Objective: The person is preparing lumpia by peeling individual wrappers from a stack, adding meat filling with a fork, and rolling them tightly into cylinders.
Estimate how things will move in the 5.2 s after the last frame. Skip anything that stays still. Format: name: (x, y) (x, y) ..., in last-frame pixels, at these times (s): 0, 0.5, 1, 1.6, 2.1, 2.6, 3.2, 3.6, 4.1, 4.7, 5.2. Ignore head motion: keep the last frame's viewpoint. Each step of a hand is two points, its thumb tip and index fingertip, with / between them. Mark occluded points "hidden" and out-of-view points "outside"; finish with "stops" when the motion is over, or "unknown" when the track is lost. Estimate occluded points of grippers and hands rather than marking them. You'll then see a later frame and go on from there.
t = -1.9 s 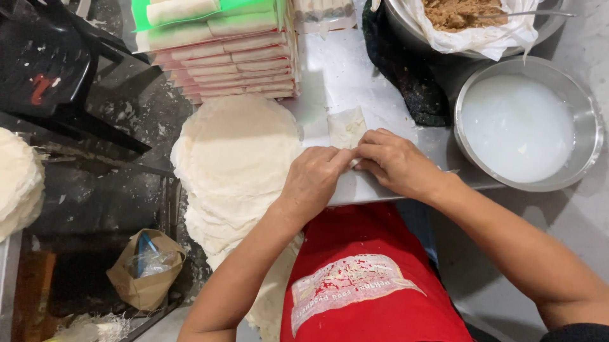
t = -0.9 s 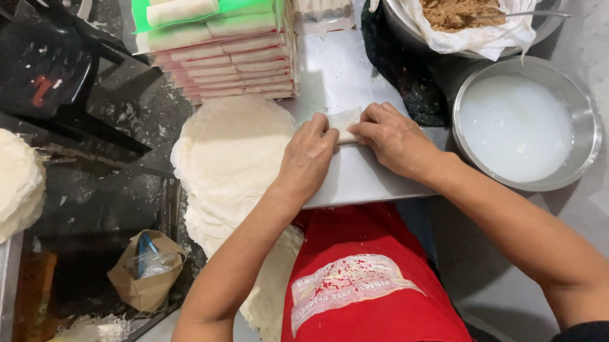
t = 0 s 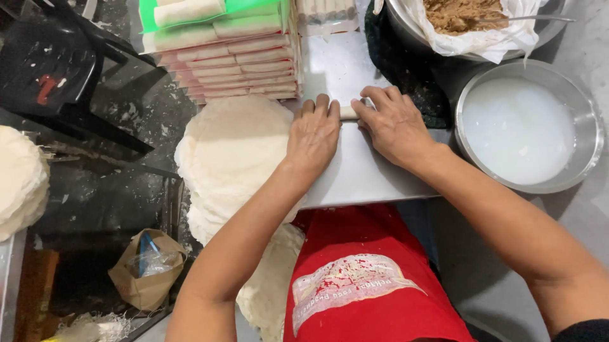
rolled lumpia: (347, 113) (339, 100) hidden hidden hidden hidden hidden hidden hidden hidden hidden
thin round lumpia wrapper: (238, 147) (238, 147) (238, 147) (237, 151) (237, 145) (361, 117) (360, 149) (352, 150) stops
metal fork: (521, 18) (521, 18) (521, 18) (521, 18) (521, 18) (521, 18) (521, 18) (521, 18) (521, 18) (521, 18) outside
left hand: (338, 122)/(332, 110) (323, 84)/(323, 76) (250, 32)/(252, 12) (236, 162)/(229, 150) (246, 194)/(240, 180) (296, 112)/(298, 116) (318, 127)/(317, 102) (352, 192)/(350, 201) (359, 203)/(356, 202) (358, 198)/(352, 202) (355, 197)/(352, 203)
right hand: (361, 118)/(356, 109) (351, 99)/(354, 90) unknown

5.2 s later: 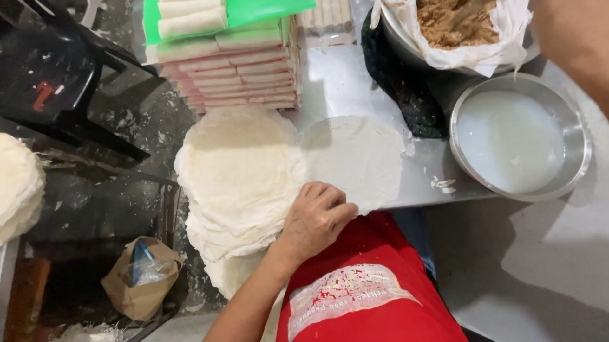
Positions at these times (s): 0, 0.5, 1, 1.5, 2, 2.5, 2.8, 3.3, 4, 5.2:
thin round lumpia wrapper: (352, 163) (352, 163) (352, 163) (352, 163) (352, 163) (352, 163) (352, 163) (364, 151) (353, 157) (333, 151)
metal fork: (471, 10) (458, 11) (458, 72) (412, 182) (383, 183) (394, 180) (384, 156) (429, 110) (506, 32) (506, 32)
left hand: (353, 208)/(350, 214) (356, 208)/(353, 213) (347, 203)/(344, 214) (346, 194)/(344, 199) (347, 209)/(343, 210) (347, 209)/(343, 210) (344, 204)/(342, 210) (341, 141)/(336, 144) (348, 195)/(350, 189) (301, 175)/(304, 180)
right hand: (573, 27)/(544, 18) (473, 19)/(469, 18) (497, 83)/(476, 71) (441, 182)/(415, 181) (417, 181)/(393, 181) (429, 180)/(406, 178) (417, 165)/(394, 154) (492, 37)/(496, 43) (361, 195)/(360, 193) (359, 168)/(343, 168)

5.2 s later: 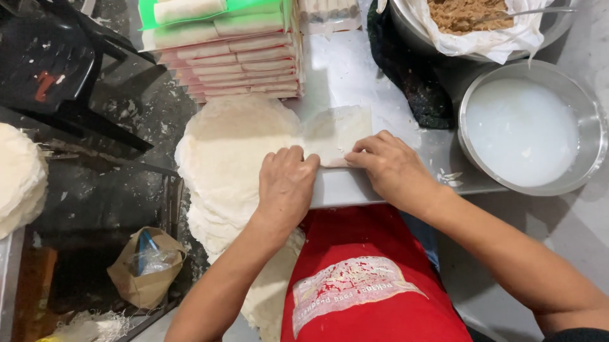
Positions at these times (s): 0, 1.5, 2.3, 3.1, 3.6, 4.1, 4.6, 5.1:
thin round lumpia wrapper: (337, 143) (353, 132) (353, 119) (356, 98) hidden hidden hidden hidden
thicker cream lumpia wrapper: (240, 148) (240, 148) (240, 148) (240, 148) (240, 148) (240, 148) (239, 149) (281, 105)
left hand: (304, 167)/(307, 172) (332, 134)/(334, 140) (334, 123)/(333, 128) (346, 83)/(343, 69) (256, 33)/(250, 8) (200, 67)/(183, 37) (188, 194)/(189, 191) (239, 130)/(265, 92)
right hand: (364, 160)/(347, 159) (367, 135)/(366, 140) (373, 122)/(368, 123) (367, 110)/(366, 90) unknown

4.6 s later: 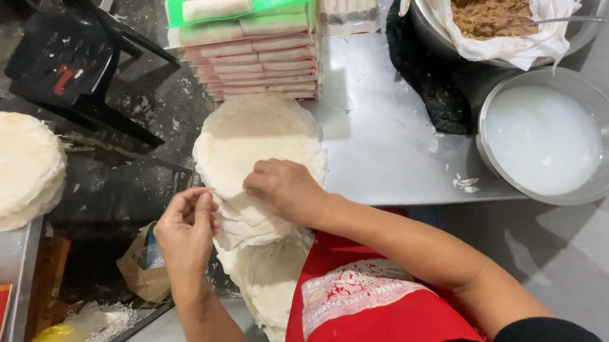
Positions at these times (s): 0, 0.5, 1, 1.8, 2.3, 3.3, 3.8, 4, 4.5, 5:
thin round lumpia wrapper: hidden (309, 112) (362, 157) (365, 165) (366, 167) (330, 156) (188, 217) (278, 243) (389, 174) (385, 159)
thicker cream lumpia wrapper: (259, 148) (308, 107) (363, 153) (367, 153) (368, 153) (410, 155) (429, 105) (259, 130) (261, 148) (261, 148)
left hand: (205, 192)/(206, 189) (260, 130)/(286, 93) (326, 182)/(299, 141) (353, 207)/(331, 147) (365, 198)/(332, 139) (290, 135)/(292, 135) (171, 194)/(176, 187) (291, 243)/(293, 236) (355, 151)/(361, 130) (377, 211)/(359, 191)
right hand: (249, 187)/(252, 188) (343, 155)/(326, 171) (383, 178)/(370, 189) (354, 190)/(355, 175) (369, 186)/(356, 165) (450, 102)/(430, 104) (440, 68)/(422, 66) (325, 136)/(285, 105) (419, 143)/(411, 139) (480, 167)/(491, 159)

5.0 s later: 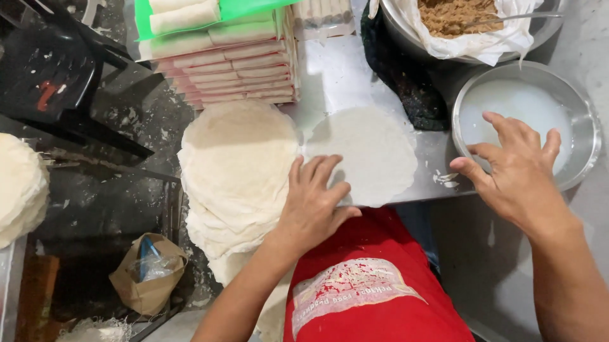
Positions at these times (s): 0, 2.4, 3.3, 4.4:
metal fork: (514, 17) outside (416, 180) (388, 177)
left hand: (360, 212)/(341, 194) (356, 204)/(353, 208) (354, 193)/(350, 198) (347, 204)/(351, 208)
right hand: (456, 164)/(468, 155) outside (455, 185)/(428, 181) (426, 186)/(399, 174)

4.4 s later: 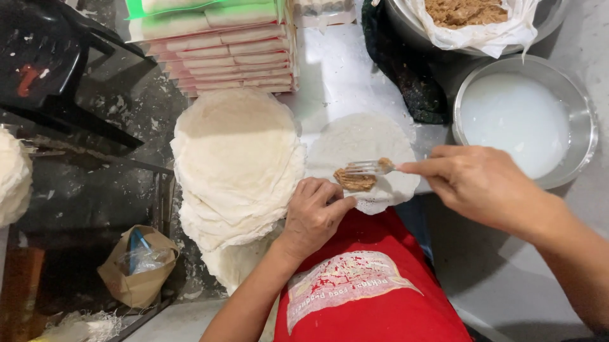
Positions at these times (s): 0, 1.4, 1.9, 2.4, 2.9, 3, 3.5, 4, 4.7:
thin round lumpia wrapper: (363, 160) (368, 140) (359, 138) (363, 138) (351, 137) (355, 136) (357, 138) (357, 136) (358, 131)
metal fork: (390, 167) (502, 30) stops
left hand: (348, 194)/(352, 198) (349, 158)/(352, 148) (361, 169)/(362, 161) (353, 160)/(380, 156) (320, 159)/(332, 161) (336, 158)/(350, 157) (346, 159)/(346, 161) (347, 152)/(341, 153) (340, 140)/(342, 135)
right hand: (428, 177)/(401, 165) (358, 174)/(360, 176) (369, 156)/(369, 160) (395, 154)/(390, 152) (361, 160)/(341, 161) (365, 161)/(348, 160) (360, 159)/(359, 157) (365, 147)/(361, 148) (372, 140)/(368, 136)

